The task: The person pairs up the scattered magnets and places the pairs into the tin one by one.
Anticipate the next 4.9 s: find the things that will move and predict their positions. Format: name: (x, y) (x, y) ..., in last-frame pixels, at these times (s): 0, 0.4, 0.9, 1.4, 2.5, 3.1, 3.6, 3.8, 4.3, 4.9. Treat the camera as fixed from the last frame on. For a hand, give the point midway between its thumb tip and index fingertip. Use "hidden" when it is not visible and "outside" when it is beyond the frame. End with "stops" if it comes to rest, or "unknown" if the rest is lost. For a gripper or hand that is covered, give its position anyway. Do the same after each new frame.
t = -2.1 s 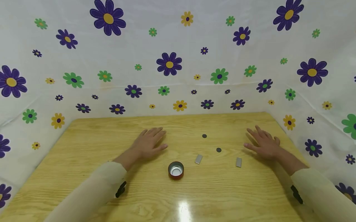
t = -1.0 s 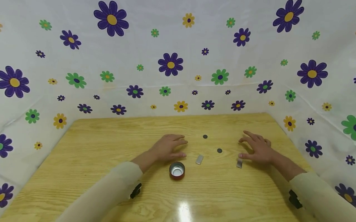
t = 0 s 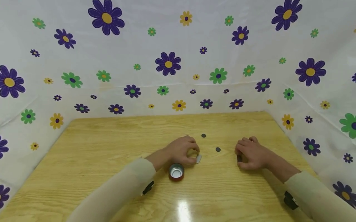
rectangular silver magnet: (199, 158) (199, 160) (192, 154) (188, 152) stops
rectangular silver magnet: (240, 158) (240, 158) (240, 158) (236, 157) (226, 160) (219, 160) (214, 159) (212, 159) (210, 157) (206, 155)
left hand: (191, 154) (191, 156) (184, 152) (181, 150) stops
right hand: (229, 156) (229, 156) (230, 156) (226, 156) (217, 157) (211, 157) (206, 157) (205, 156) (202, 154) (199, 152)

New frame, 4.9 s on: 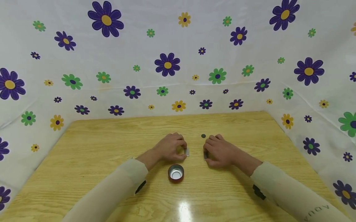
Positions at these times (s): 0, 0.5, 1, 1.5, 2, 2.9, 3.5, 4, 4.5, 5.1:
rectangular silver magnet: (206, 155) (202, 154) (199, 153) (198, 153) stops
left hand: (180, 150) (180, 150) (181, 149) (182, 150) (182, 150) (183, 150) (173, 148) (167, 153) (170, 165) (172, 166)
right hand: (199, 152) (196, 151) (193, 150) (192, 150) (191, 149) (187, 149) (189, 149) (190, 148) (189, 148) (187, 150)

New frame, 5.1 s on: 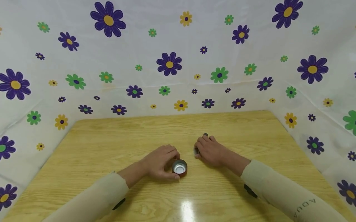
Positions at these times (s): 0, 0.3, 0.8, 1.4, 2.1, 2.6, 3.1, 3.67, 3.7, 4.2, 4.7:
small round red tin: (179, 168) (180, 165) (181, 161) (183, 156) stops
left hand: (174, 165) (175, 162) (176, 158) (177, 153) stops

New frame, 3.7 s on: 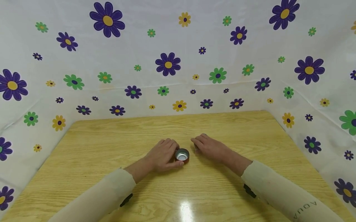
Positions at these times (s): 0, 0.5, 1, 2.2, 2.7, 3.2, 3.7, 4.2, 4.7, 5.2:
left hand: (176, 153) (176, 153) (176, 152) (177, 152) (177, 152) (177, 152) (177, 151) (177, 151) (178, 151) (181, 147)
right hand: (187, 143) (187, 145) (185, 150) (176, 155) (177, 154) (178, 154) (180, 155) (181, 155) (183, 155) (184, 152)

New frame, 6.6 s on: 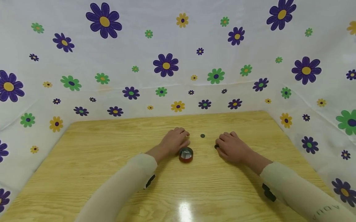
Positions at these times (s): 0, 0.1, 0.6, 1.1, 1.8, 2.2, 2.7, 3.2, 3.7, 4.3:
dark round magnet: (216, 146) (216, 146) (213, 142) (212, 141) (207, 139) (207, 138) (204, 138) (204, 138) (204, 138) (200, 139)
left hand: (183, 136) (184, 136) (189, 139) (193, 138) (193, 139) (193, 139) (190, 139) (191, 140) (191, 139) (181, 142)
right hand: (210, 145) (209, 144) (207, 141) (205, 139) (201, 137) (200, 137) (198, 137) (197, 137) (197, 138) (194, 137)

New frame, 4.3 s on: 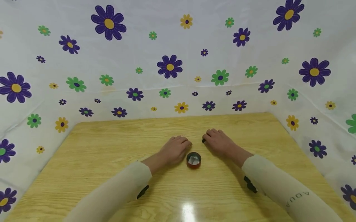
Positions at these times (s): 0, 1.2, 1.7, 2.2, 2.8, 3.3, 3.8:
small round red tin: (194, 160) (194, 160) (193, 158) (191, 156) stops
dark round magnet: (204, 141) (204, 140) (204, 142) (201, 143) (198, 143) (195, 143) hidden
dark round magnet: (203, 142) (203, 142) (203, 143) (201, 144) (197, 144) (193, 143) hidden
left hand: (184, 144) (186, 157) (186, 156) (184, 153) (183, 151) stops
right hand: (197, 139) (197, 139) (196, 139) (194, 141) (191, 140) (188, 141) (184, 149)

